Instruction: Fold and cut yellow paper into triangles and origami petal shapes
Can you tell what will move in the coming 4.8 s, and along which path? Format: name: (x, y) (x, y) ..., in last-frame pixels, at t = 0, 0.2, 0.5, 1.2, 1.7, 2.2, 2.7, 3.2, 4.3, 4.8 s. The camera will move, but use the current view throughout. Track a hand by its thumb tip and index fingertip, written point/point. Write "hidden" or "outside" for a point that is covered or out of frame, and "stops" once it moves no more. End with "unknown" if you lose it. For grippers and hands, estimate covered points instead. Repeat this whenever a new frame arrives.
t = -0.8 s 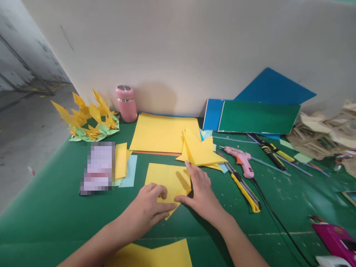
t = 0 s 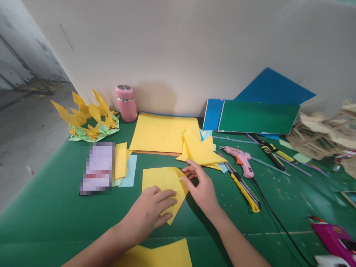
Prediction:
left hand: (173, 211)/(178, 204) (170, 211)/(178, 201) (167, 208)/(175, 195) (168, 210)/(170, 177) (170, 211)/(169, 178) (170, 211)/(170, 179) (170, 211)/(170, 179) (169, 211)/(170, 180) (168, 210)/(168, 185) (168, 211)/(169, 186)
right hand: (185, 176)/(183, 162) (185, 175)/(181, 173) (178, 182)/(173, 185) (173, 192)/(167, 191) (172, 196)/(166, 191) (172, 196)/(166, 192) (173, 196)/(166, 191) (174, 196)/(166, 192) (185, 181)/(183, 189) (193, 178)/(185, 185)

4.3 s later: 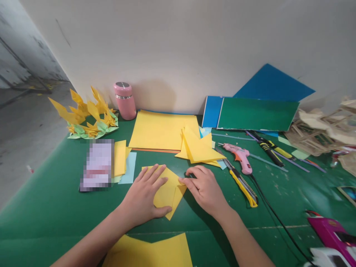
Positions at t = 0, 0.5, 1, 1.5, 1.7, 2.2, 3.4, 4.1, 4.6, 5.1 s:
left hand: (167, 206)/(167, 182) (168, 207)/(168, 183) (158, 179)/(152, 166) (149, 171)/(144, 161) (152, 173)/(152, 165) (158, 182)/(166, 186) (161, 185)/(167, 185) (157, 193)/(170, 188) (160, 191)/(170, 191) (156, 205)/(167, 188)
right hand: (184, 178)/(182, 185) (192, 174)/(184, 181) (173, 188)/(166, 180) (172, 189)/(164, 182) (172, 189)/(163, 183) (171, 189)/(164, 185) (171, 190)/(166, 186) (171, 190)/(165, 187) (171, 191)/(166, 191) (174, 183)/(163, 179)

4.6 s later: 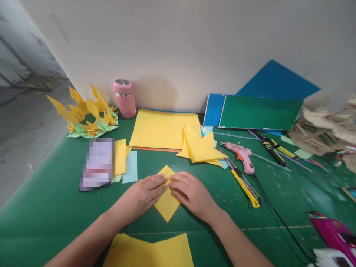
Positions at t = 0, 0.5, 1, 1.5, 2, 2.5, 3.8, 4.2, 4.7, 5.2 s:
left hand: (160, 191)/(171, 190) (156, 204)/(168, 188) (160, 207)/(170, 189) (162, 206)/(167, 190) (161, 207)/(166, 192) (161, 205)/(165, 191) (161, 192)/(166, 186) (159, 193)/(169, 186) (168, 191)/(172, 183) (161, 186)/(170, 181)
right hand: (172, 191)/(167, 190) (175, 182)/(163, 178) (173, 176)/(164, 168) (164, 182)/(148, 185) (159, 183)/(145, 190) (160, 183)/(145, 188) (171, 190)/(168, 168) (185, 176)/(179, 170) (186, 175)/(176, 174) (185, 179)/(175, 181)

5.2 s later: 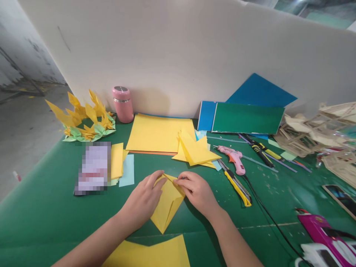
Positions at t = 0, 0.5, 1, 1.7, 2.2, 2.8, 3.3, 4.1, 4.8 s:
left hand: (158, 189)/(166, 184) (156, 191)/(168, 179) (153, 194)/(169, 179) (154, 197)/(170, 183) (154, 195)/(173, 182) (155, 194)/(172, 182) (155, 193)/(170, 183) (158, 189)/(167, 183) (162, 192)/(164, 187)
right hand: (181, 182)/(172, 183) (181, 183)/(173, 184) (181, 183)/(172, 185) (180, 184)/(172, 185) (180, 183)/(170, 185) (180, 182)/(166, 177) (194, 181)/(177, 181) (176, 185)/(174, 185) (171, 185)/(163, 181)

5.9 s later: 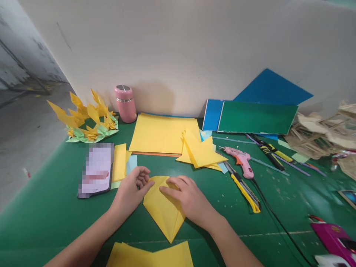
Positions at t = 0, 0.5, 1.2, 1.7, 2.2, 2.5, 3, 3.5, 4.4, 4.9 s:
left hand: (151, 180)/(149, 175) (148, 183)/(154, 187) (151, 186)/(156, 195) (152, 188)/(157, 193) (152, 189)/(157, 194) (152, 188)/(154, 194) (152, 188)/(154, 196) (151, 189)/(162, 189) (150, 189)/(157, 194) (150, 188)/(155, 195)

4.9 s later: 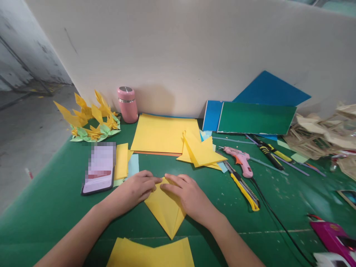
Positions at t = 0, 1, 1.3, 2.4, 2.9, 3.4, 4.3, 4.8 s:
folded yellow origami paper: (166, 205) (166, 205) (166, 205) (166, 206) (168, 205) (169, 211) (166, 191) (165, 188)
left hand: (151, 187)/(156, 194) (153, 187)/(152, 194) (149, 177)/(151, 179) (151, 182)/(151, 189) (159, 191)/(162, 195) (162, 193)/(162, 199) (158, 185)/(160, 179) (156, 182)/(148, 178)
right hand: (177, 192)/(161, 187) (179, 193)/(160, 187) (178, 194)/(161, 187) (178, 193)/(161, 181) (180, 186)/(167, 171) (176, 185)/(174, 170) (179, 181)/(174, 184) (180, 181)/(175, 183)

